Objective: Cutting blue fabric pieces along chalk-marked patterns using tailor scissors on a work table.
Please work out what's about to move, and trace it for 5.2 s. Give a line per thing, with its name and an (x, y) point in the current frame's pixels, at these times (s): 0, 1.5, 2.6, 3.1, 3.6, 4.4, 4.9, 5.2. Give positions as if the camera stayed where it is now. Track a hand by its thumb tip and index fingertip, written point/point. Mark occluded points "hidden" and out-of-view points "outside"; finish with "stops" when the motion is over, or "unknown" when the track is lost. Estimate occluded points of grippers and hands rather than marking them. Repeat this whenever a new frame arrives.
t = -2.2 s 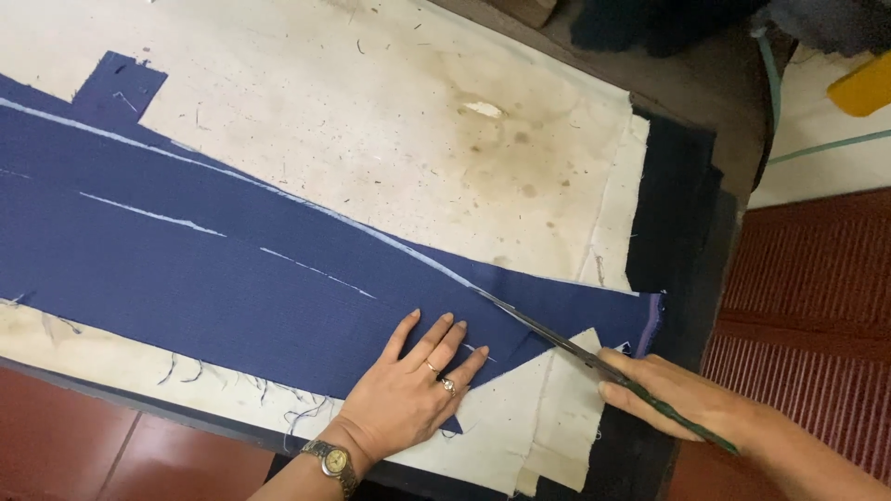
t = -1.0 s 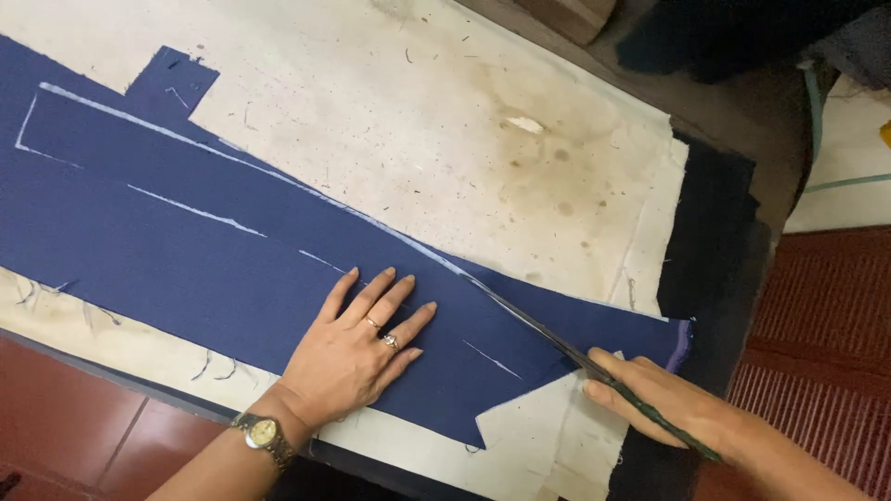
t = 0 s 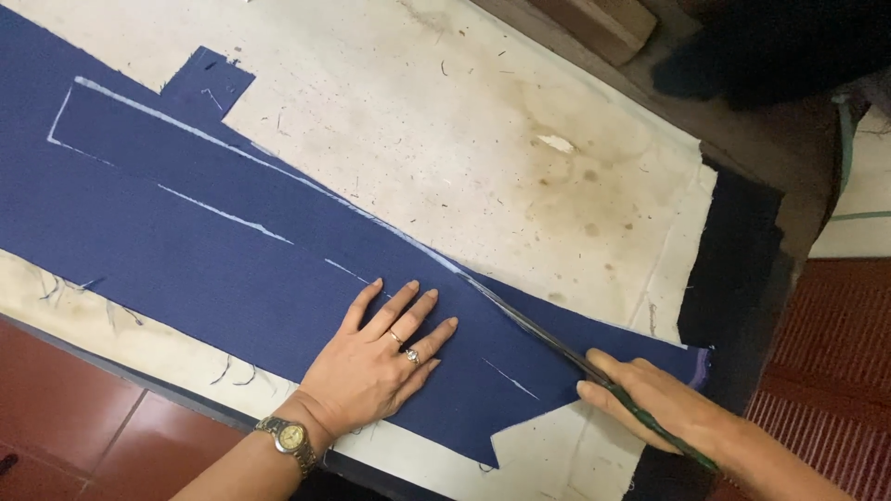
tailor scissors with green handles: (590, 370) (560, 349) (552, 337) (533, 326) (520, 313) (506, 301) (501, 298) (496, 296)
left hand: (438, 364)/(457, 321) (433, 365)/(452, 321) (431, 366)/(448, 320) (431, 365)/(448, 320) (429, 366)/(447, 319) (426, 364)/(445, 318) (424, 364)/(443, 319) (348, 315)/(359, 267)
right hand: (576, 388)/(596, 403) (544, 367)/(570, 377) (535, 354)/(560, 374) (516, 339)/(545, 360) (502, 331)/(527, 345) (491, 320)/(518, 332) (483, 315)/(510, 333) (479, 316)/(504, 329)

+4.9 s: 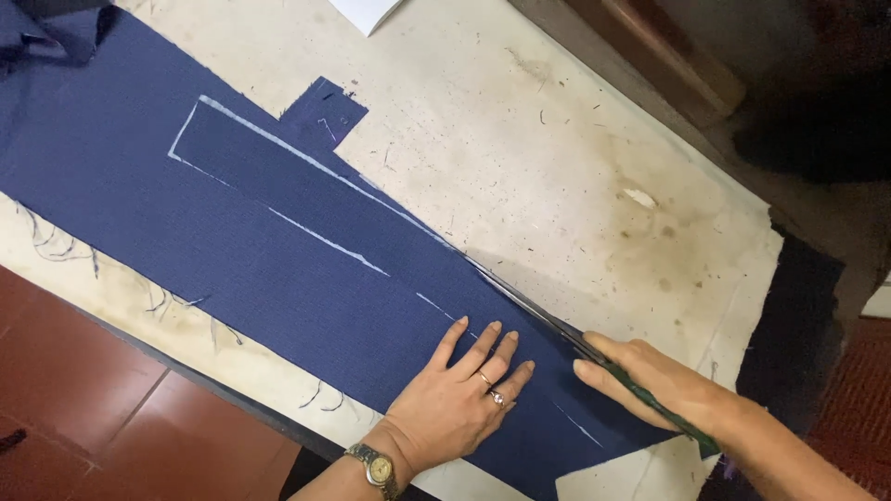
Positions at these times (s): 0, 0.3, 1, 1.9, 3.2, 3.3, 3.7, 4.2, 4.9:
tailor scissors with green handles: (589, 351) (584, 348) (563, 332) (543, 316) (516, 296) (510, 292) (508, 292) (494, 281) (479, 272)
left hand: (513, 410)/(534, 367) (452, 358)/(469, 314) (383, 300)/(403, 255) (381, 299)/(400, 252) (377, 298)/(395, 253) stops
right hand: (572, 367)/(595, 385) (571, 368)/(587, 380) (548, 348)/(583, 365) (528, 334)/(565, 351) (501, 320)/(530, 332) (492, 314)/(517, 327) (494, 312)/(525, 319) (478, 302)/(504, 309) (463, 293)/(495, 304)

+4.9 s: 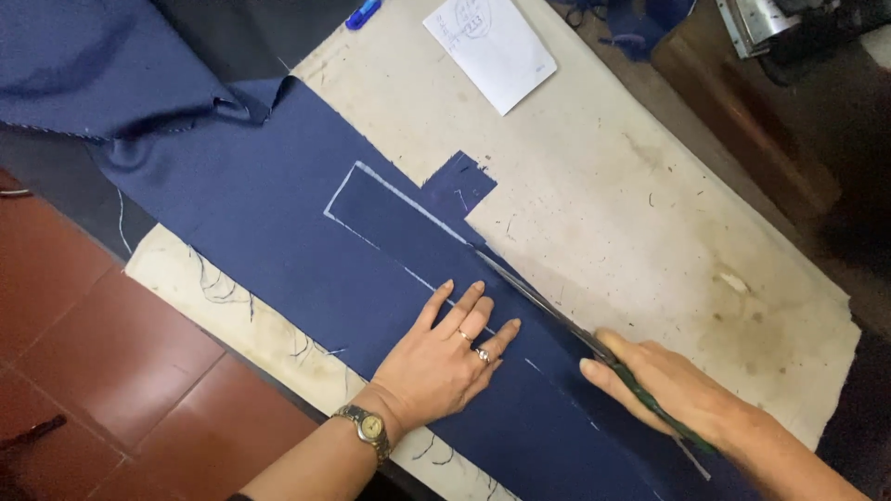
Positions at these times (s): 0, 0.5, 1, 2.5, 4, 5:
tailor scissors with green handles: (596, 348) (588, 343) (578, 331) (560, 312) (520, 279) (491, 259)
left hand: (500, 368)/(520, 325) (499, 368)/(519, 324) (499, 368)/(519, 323) (435, 257)/(369, 185) (436, 252)/(358, 182) (436, 257)/(361, 187)
right hand: (583, 368)/(608, 380) (572, 360)/(601, 370) (563, 350)/(582, 360) (544, 326)/(574, 344) (498, 291)/(532, 310) (471, 272)/(515, 288)

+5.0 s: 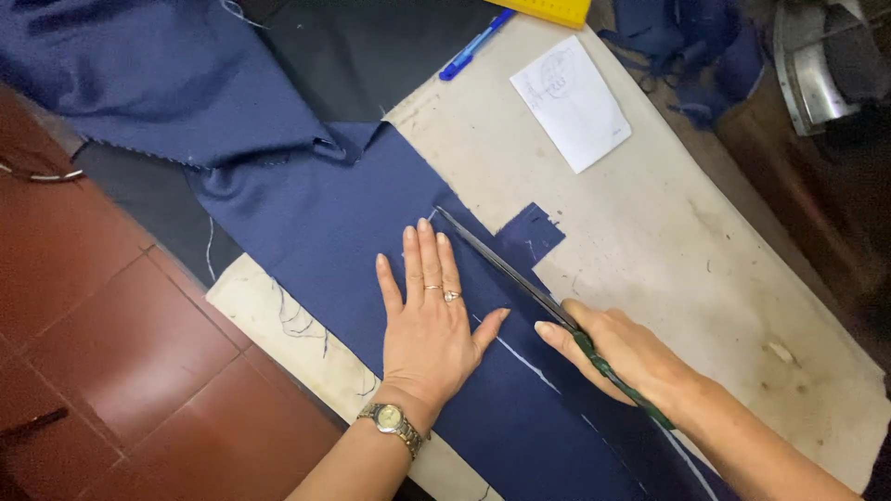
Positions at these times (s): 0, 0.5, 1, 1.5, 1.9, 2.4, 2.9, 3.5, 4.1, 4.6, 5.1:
tailor scissors with green handles: (562, 317) (797, 499) outside outside outside outside outside outside outside outside outside
blue fabric offcut with a long thin tail: hidden outside outside (780, 429) (761, 421) stops
left hand: (508, 309)/(443, 235) (518, 314)/(468, 243) (717, 493)/(733, 454) (819, 404)/(844, 384) outside outside outside outside outside stops
right hand: (542, 328)/(583, 349) outside outside outside outside outside outside outside outside outside outside

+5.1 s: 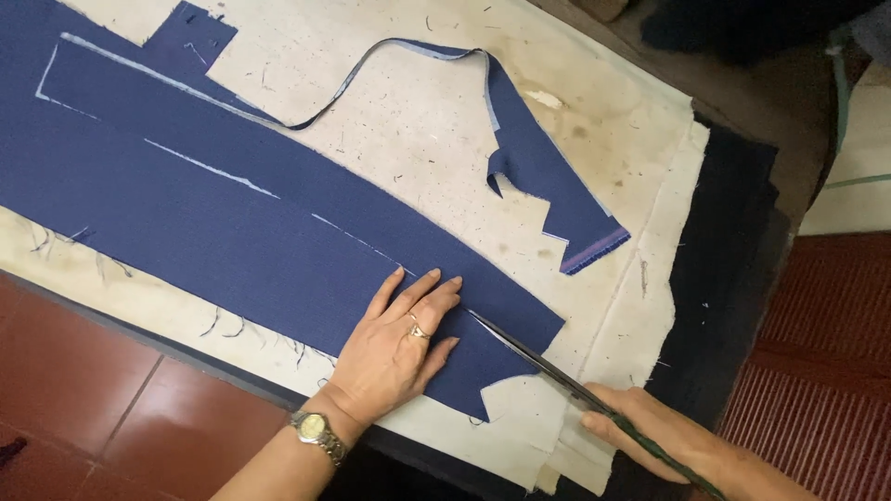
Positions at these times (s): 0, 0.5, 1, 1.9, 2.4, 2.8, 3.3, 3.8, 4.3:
tailor scissors with green handles: (593, 401) (576, 389) (567, 381) (545, 364) (528, 346) (518, 338) (517, 335) (503, 321) (479, 304)
left hand: (457, 337)/(456, 294) (366, 297)/(383, 247) (366, 295)/(381, 246) (363, 293)/(378, 244) (361, 290)/(355, 236) (359, 289)/(350, 233) (330, 276)/(327, 215) (269, 247)/(280, 193) (267, 247)/(279, 193)
right hand: (580, 416)/(573, 425) (565, 405)/(532, 376) (557, 396)/(529, 385) (530, 375)/(534, 392) (510, 360)/(532, 385) (503, 354)/(513, 376) (501, 348)/(520, 368) (483, 333)/(514, 351) (458, 315)/(487, 336)

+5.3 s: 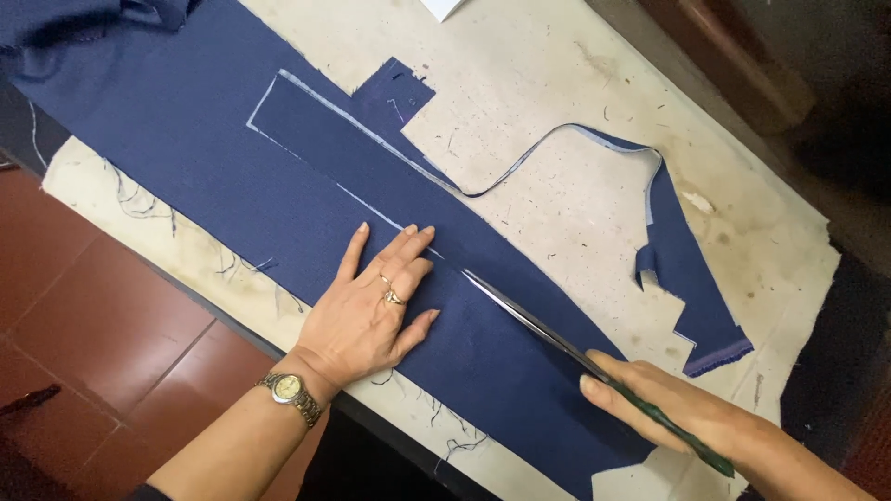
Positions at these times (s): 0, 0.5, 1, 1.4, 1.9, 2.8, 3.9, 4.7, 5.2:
tailor scissors with green handles: (593, 369) (587, 363) (561, 337) (549, 322) (543, 319) (499, 281) (450, 247) (436, 232) (419, 234)
left hand: (439, 313)/(429, 265) (415, 295)/(412, 245) (357, 246)/(373, 195) (356, 243)/(370, 193) (356, 243)/(359, 185) (353, 240)/(333, 182) (248, 157)/(260, 108) (242, 153)/(253, 103) (207, 130)/(232, 100)
right hand: (577, 383)/(608, 408) (564, 375)/(597, 397) (546, 351)/(573, 373) (529, 335)/(553, 362) (523, 330)/(545, 356) (477, 293)/(517, 313) (428, 261)/(455, 291) (409, 242)/(423, 240) (395, 244)/(420, 274)

